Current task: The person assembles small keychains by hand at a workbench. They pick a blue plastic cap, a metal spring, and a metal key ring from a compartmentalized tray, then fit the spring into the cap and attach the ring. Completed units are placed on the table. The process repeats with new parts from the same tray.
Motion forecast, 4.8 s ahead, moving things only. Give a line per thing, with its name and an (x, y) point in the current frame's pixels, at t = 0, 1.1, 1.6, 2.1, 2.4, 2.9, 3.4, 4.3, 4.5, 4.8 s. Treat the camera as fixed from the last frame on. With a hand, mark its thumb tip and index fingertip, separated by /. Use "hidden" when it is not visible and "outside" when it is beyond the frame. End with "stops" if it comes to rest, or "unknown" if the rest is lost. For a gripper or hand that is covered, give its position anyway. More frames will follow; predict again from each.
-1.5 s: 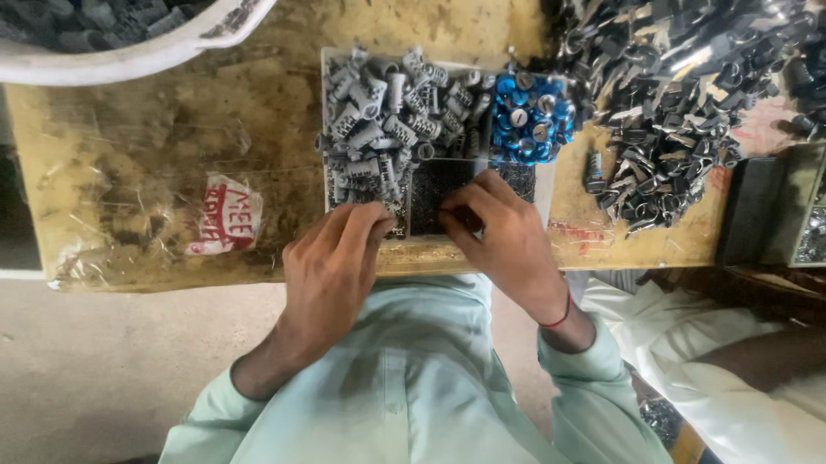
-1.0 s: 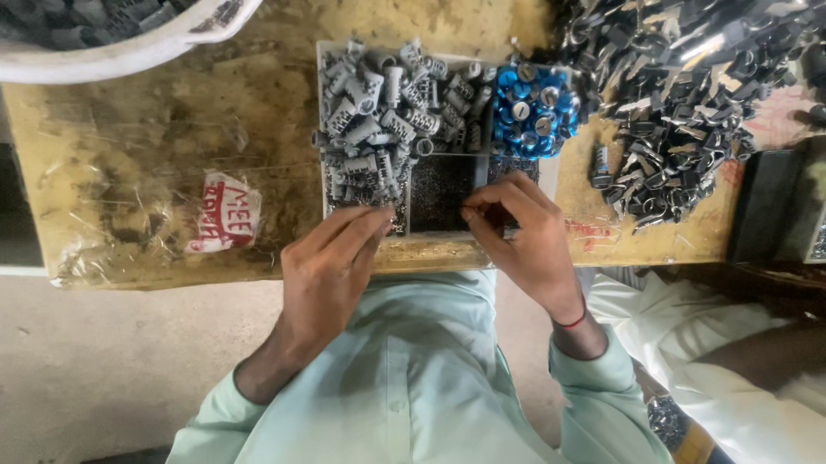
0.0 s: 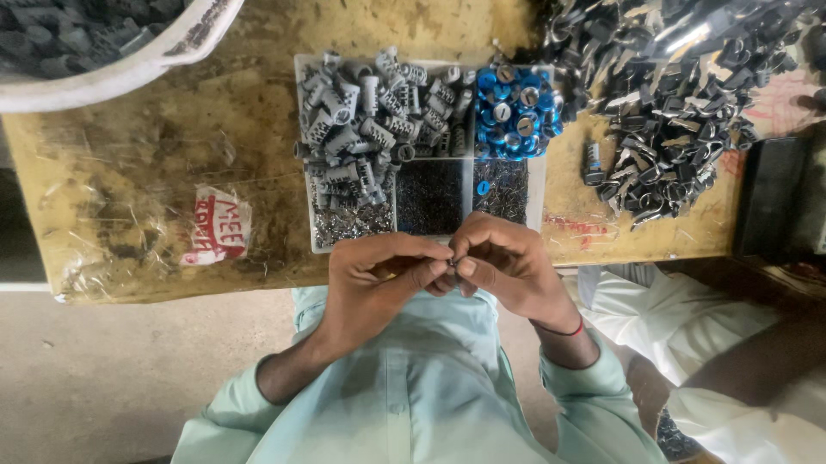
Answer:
grey slotted lock cylinder: hidden hidden hidden hidden hidden hidden (443, 142) (436, 260) (433, 259) (435, 268)
left hand: (436, 266)/(445, 248) (425, 255)/(432, 247) (430, 259)/(436, 246) (424, 262)/(432, 252) (428, 282)/(430, 280) (419, 269)/(428, 265) (426, 281)/(428, 278) (423, 270)/(415, 272) (422, 269)/(412, 273) (430, 293)/(423, 265)
right hand: (465, 264)/(460, 260) (512, 210)/(515, 198) (481, 243)/(487, 231) (446, 268)/(453, 260) (440, 280)/(440, 275) (430, 156)/(439, 146) (432, 146)/(447, 134) (448, 263)/(438, 248) (452, 274)/(434, 260) (428, 268)/(433, 247)

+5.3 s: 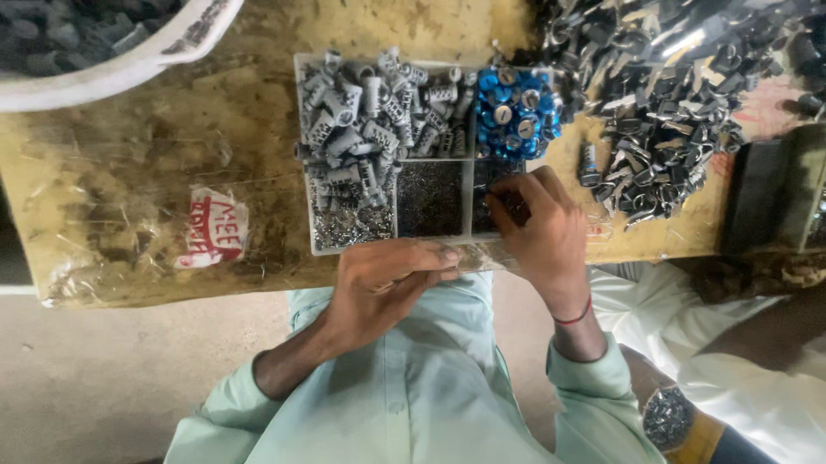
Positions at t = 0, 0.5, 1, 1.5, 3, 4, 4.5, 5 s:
grey lock cylinder with blue cap and keys: (589, 164) (589, 164) (589, 164) (589, 164) (488, 297) hidden hidden hidden
grey slotted lock cylinder: (450, 262) (464, 252) (436, 228) (429, 240) (454, 252) outside outside hidden
blue lock cap: (480, 188) (474, 250) (454, 234) (443, 245) (462, 264) outside hidden hidden
left hand: (441, 271)/(450, 261) (449, 272)/(454, 263) (440, 232)/(427, 211) (442, 241)/(442, 225) (462, 283)/(458, 271) (390, 221)/(387, 208) (380, 230)/(385, 210) (435, 238)/(441, 223)
right hand: (491, 200)/(500, 190) (482, 253)/(475, 241) (458, 244)/(457, 202) (596, 205)/(599, 181) (475, 324)/(478, 245) (450, 196)/(451, 184) (466, 184)/(466, 176) (460, 232)/(459, 225)

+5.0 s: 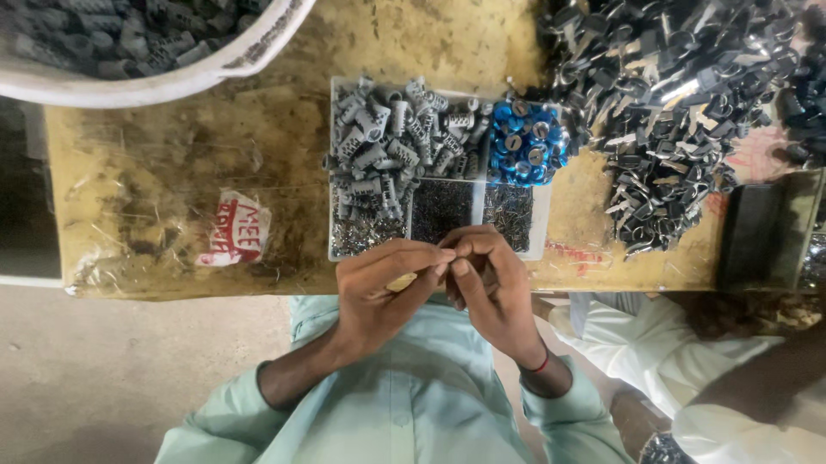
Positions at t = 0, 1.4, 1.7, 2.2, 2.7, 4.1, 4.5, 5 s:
left hand: (437, 264)/(443, 250) (436, 281)/(435, 273) (444, 263)/(446, 260) (438, 272)/(442, 266) (435, 280)/(435, 282) (438, 267)/(430, 266) (434, 273)/(424, 278) (445, 284)/(446, 265)
right hand: (461, 261)/(460, 254) (526, 237)/(531, 225) (476, 273)/(474, 259) (459, 279)/(463, 270) (466, 246)/(468, 230) (466, 257)/(457, 241) (458, 269)/(450, 259) (448, 293)/(461, 258)

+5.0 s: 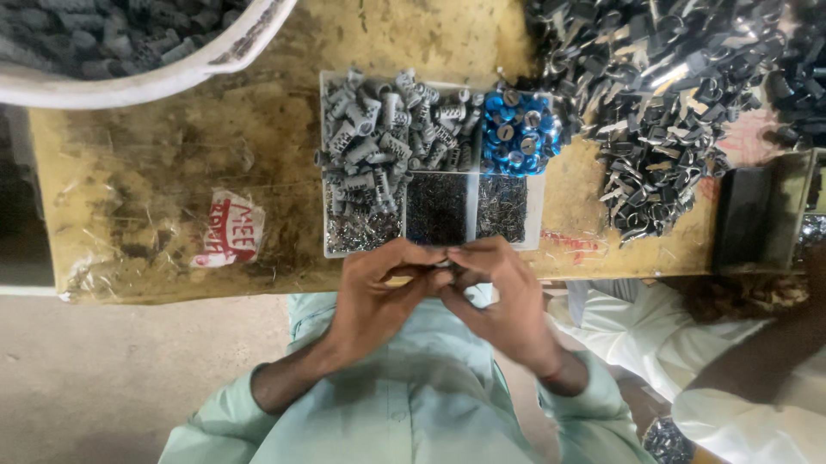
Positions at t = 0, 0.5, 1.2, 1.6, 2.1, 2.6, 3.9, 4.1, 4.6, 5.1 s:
grey slotted lock cylinder: (444, 262) (452, 284) (454, 288) (448, 275) (461, 268) (445, 272) (456, 272) (454, 273) (451, 268) (451, 261)
blue lock cap: hidden hidden (518, 219) (495, 238) (471, 270) (444, 281) (459, 278) (456, 278) (453, 273) (454, 265)
black-headed keys on a ring: hidden hidden hidden hidden hidden hidden (560, 208) (575, 208) (597, 189) (483, 261)
left hand: (443, 277)/(443, 258) (451, 290)/(449, 278) (449, 293)/(450, 285) (443, 285)/(449, 274) (448, 291)/(449, 281) (425, 298)/(434, 285) (450, 282)/(469, 264) (448, 284)/(465, 265) (453, 280)/(466, 259) (440, 271)/(457, 252)
right hand: (447, 285)/(458, 250) (491, 194)/(502, 187) (520, 222)/(529, 208) (504, 254)/(507, 217) (484, 282)/(472, 260) (460, 288)/(462, 233) (584, 194)/(598, 172) (557, 212)/(576, 189) (595, 208)/(607, 203) (492, 268)/(501, 249)

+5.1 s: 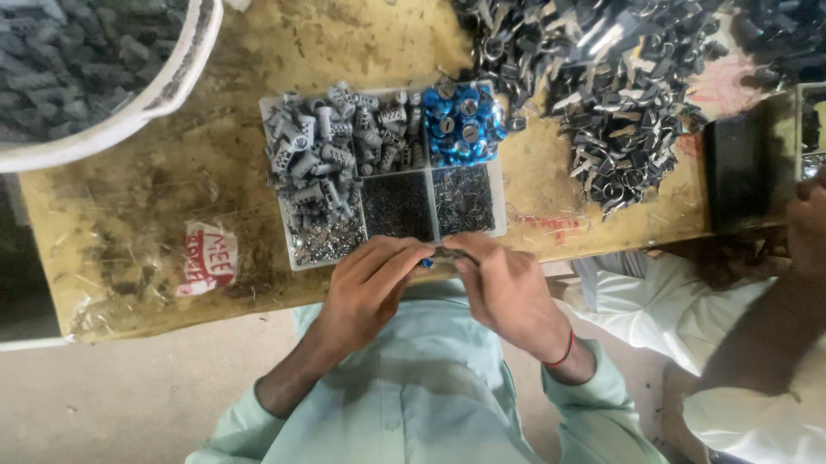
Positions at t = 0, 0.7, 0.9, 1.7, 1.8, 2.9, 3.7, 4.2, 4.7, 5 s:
grey slotted lock cylinder: (419, 259) (528, 152) stops
blue lock cap: (426, 263) (533, 164) stops
black-headed keys on a ring: (450, 254) (540, 186) stops
left hand: (412, 271)/(422, 249) (345, 251)/(339, 243) (342, 252)/(339, 235) (375, 265)/(380, 247) (386, 264)/(389, 251) (405, 253)/(412, 241) (413, 273)/(417, 250) (410, 267)/(413, 255) stops
right hand: (460, 260)/(462, 239) (543, 203)/(539, 156) (473, 223)/(465, 212) (429, 233)/(429, 225) (428, 239)/(429, 231) (436, 257)/(432, 255) (435, 274)/(439, 259) (463, 238)/(462, 224) (481, 209)/(480, 199) (490, 205)/(491, 196)

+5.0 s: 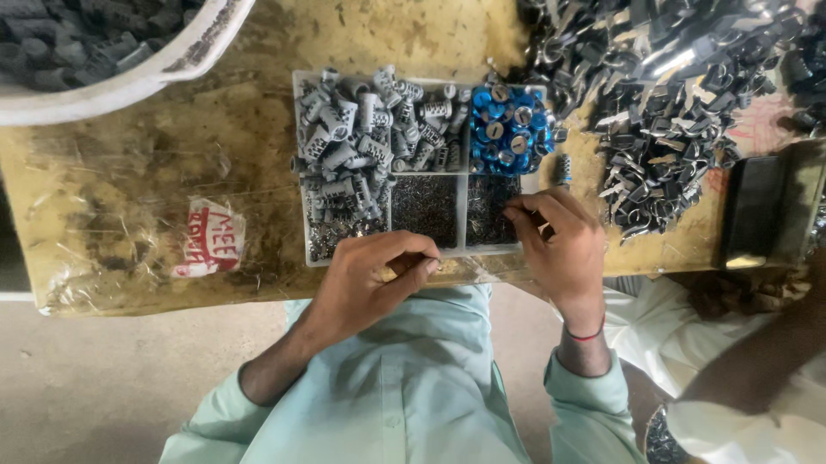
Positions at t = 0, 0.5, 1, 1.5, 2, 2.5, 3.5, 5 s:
grey slotted lock cylinder: hidden hidden hidden hidden hidden hidden (425, 134) (437, 271)
left hand: (432, 267)/(434, 256) (441, 259)/(449, 255) (446, 269)/(455, 263) (447, 270)/(455, 262) (445, 274)/(453, 263) (441, 275)/(449, 266) (435, 304)/(440, 296) (432, 280)/(426, 279)
right hand: (513, 212)/(516, 204) (457, 272)/(462, 263) (464, 277)/(470, 268) (464, 279)/(471, 270) (462, 279)/(469, 269) (462, 278)/(469, 269) (426, 142)/(430, 115) (465, 287)/(450, 269)

